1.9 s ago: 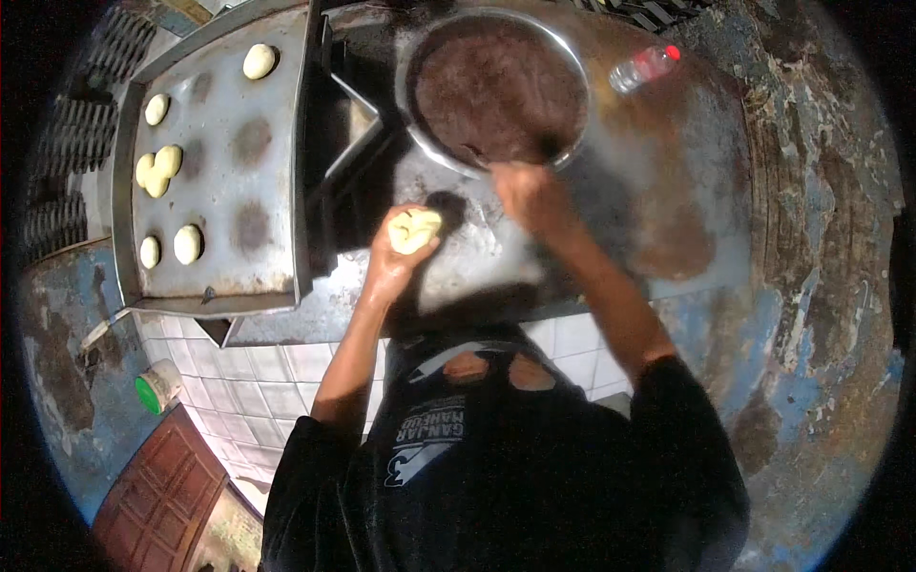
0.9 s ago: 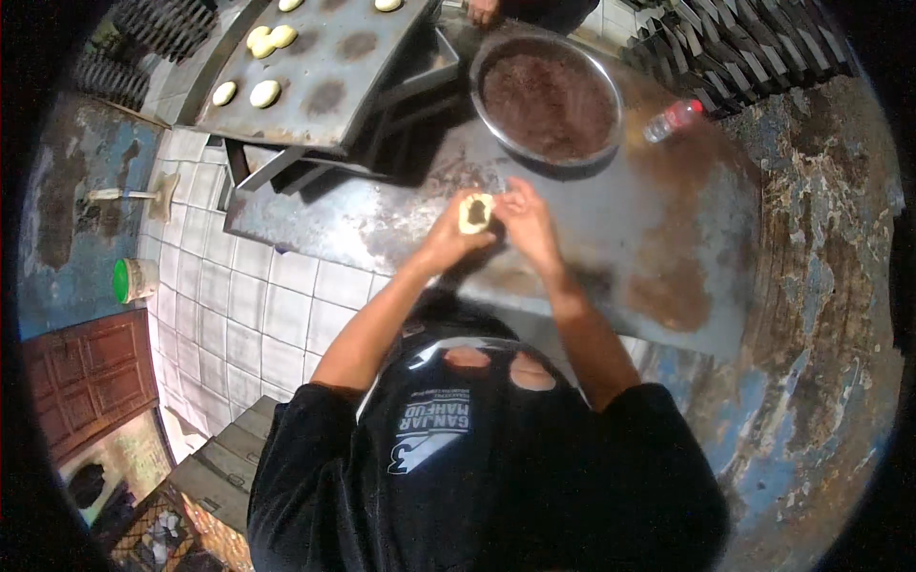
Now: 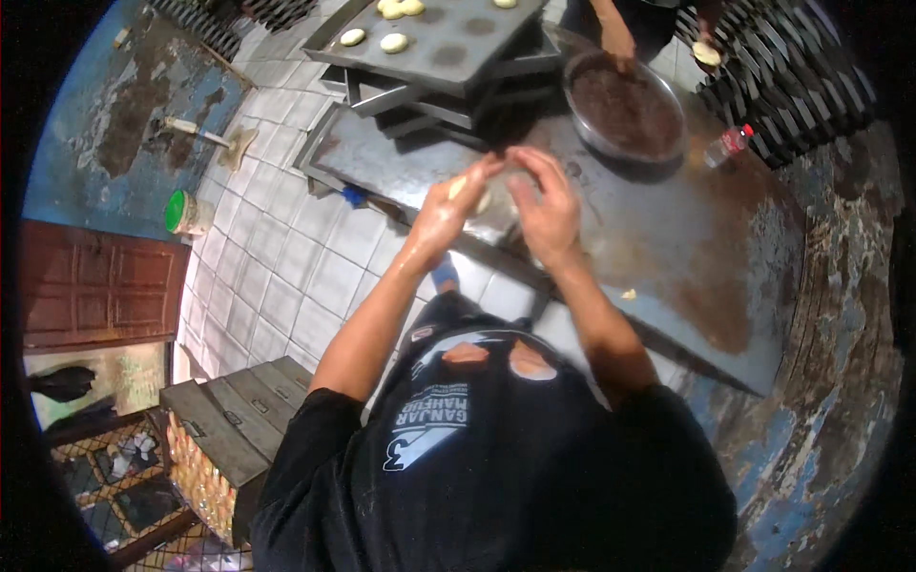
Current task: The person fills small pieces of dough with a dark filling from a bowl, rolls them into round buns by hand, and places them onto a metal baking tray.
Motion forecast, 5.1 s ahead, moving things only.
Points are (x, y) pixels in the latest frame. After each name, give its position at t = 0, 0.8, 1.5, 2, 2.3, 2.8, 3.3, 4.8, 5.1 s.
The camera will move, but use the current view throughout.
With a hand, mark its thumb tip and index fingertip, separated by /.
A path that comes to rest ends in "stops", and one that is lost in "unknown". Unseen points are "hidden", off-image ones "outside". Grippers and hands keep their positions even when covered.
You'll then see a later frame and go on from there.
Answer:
pale yellow dough piece: (467, 192) (444, 55) stops
pale yellow dough piece: (412, 7) (412, 7) (430, 10) (554, 225) (533, 247) (537, 157) (550, 121) (538, 233) (493, 157)
small metal spoon: (585, 191) (585, 191) (585, 191) (585, 191) (585, 191) (575, 188) (598, 142) (574, 200) (574, 200)
left hand: (484, 175)/(498, 167) (341, 101)/(346, 87) (350, 96)/(362, 88) (546, 201)/(551, 223) (529, 247)/(529, 240) (550, 181)/(540, 134) (561, 137)/(555, 118) (560, 251)/(562, 228) (483, 132)/(525, 138)
right hand: (509, 181)/(518, 155) (437, 37)/(459, 33) (437, 16)/(448, 14) (548, 235)/(548, 227) (538, 247)/(537, 239) (576, 214)/(581, 212) (601, 136)/(605, 146) (550, 234)/(546, 219) (474, 170)/(504, 149)

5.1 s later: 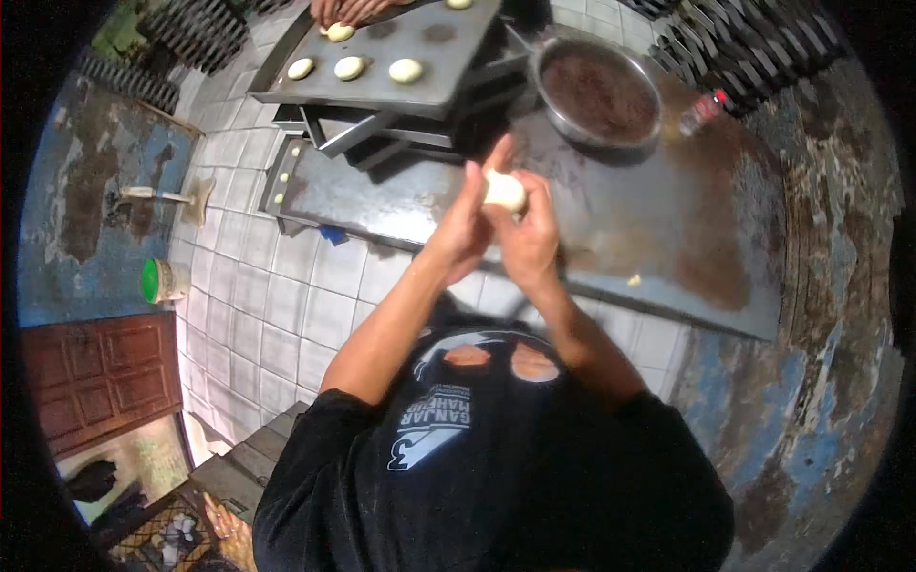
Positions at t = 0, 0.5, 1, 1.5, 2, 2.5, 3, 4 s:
pale yellow dough piece: (502, 192) (414, 13) (423, 33) (432, 29) stops
pale yellow dough piece: (341, 31) (341, 31) (341, 31) (349, 26) (484, 199) (521, 270) (540, 153) (573, 139)
small metal spoon: (581, 212) (581, 212) (581, 212) (581, 212) (581, 212) (581, 212) (577, 184) (586, 131)
left hand: (481, 162)/(521, 157) (329, 73)/(327, 54) (284, 118)/(287, 98) (283, 117)/(292, 107) (478, 161)/(489, 175) (529, 266)/(530, 255) (556, 176)/(546, 151) (571, 145)/(562, 132)
right hand: (479, 205)/(506, 176) (426, 16)/outside outside/(449, 7) (355, 32)/(368, 20) (488, 193)/(493, 176) (527, 263)/(525, 250) (574, 203)/(577, 197) (589, 178)/(590, 174)

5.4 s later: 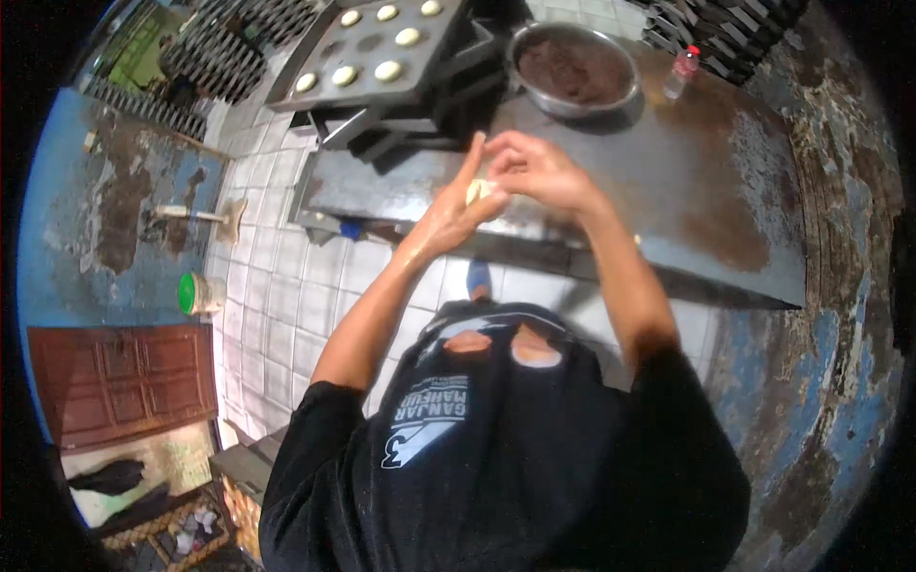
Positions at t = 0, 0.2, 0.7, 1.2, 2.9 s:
metal baking tray: (369, 46) (369, 46) (369, 46) (369, 46) (246, 229)
pale yellow dough piece: (388, 70) (388, 70) (388, 70) (388, 70) (288, 222)
pale yellow dough piece: (408, 36) (408, 36) (408, 36) (408, 36) (257, 203)
pale yellow dough piece: (479, 192) (414, 208) (392, 150) (345, 62) (244, 243)
left hand: (505, 199)/(477, 154) (444, 207)/(446, 202) (393, 126)/(411, 110) (284, 117)/(278, 102) (247, 320)/(250, 322)
right hand: (496, 185)/(485, 163) (429, 196)/(418, 163) (406, 123)/(390, 133) (339, 57)/(348, 58) (311, 230)/(310, 218)

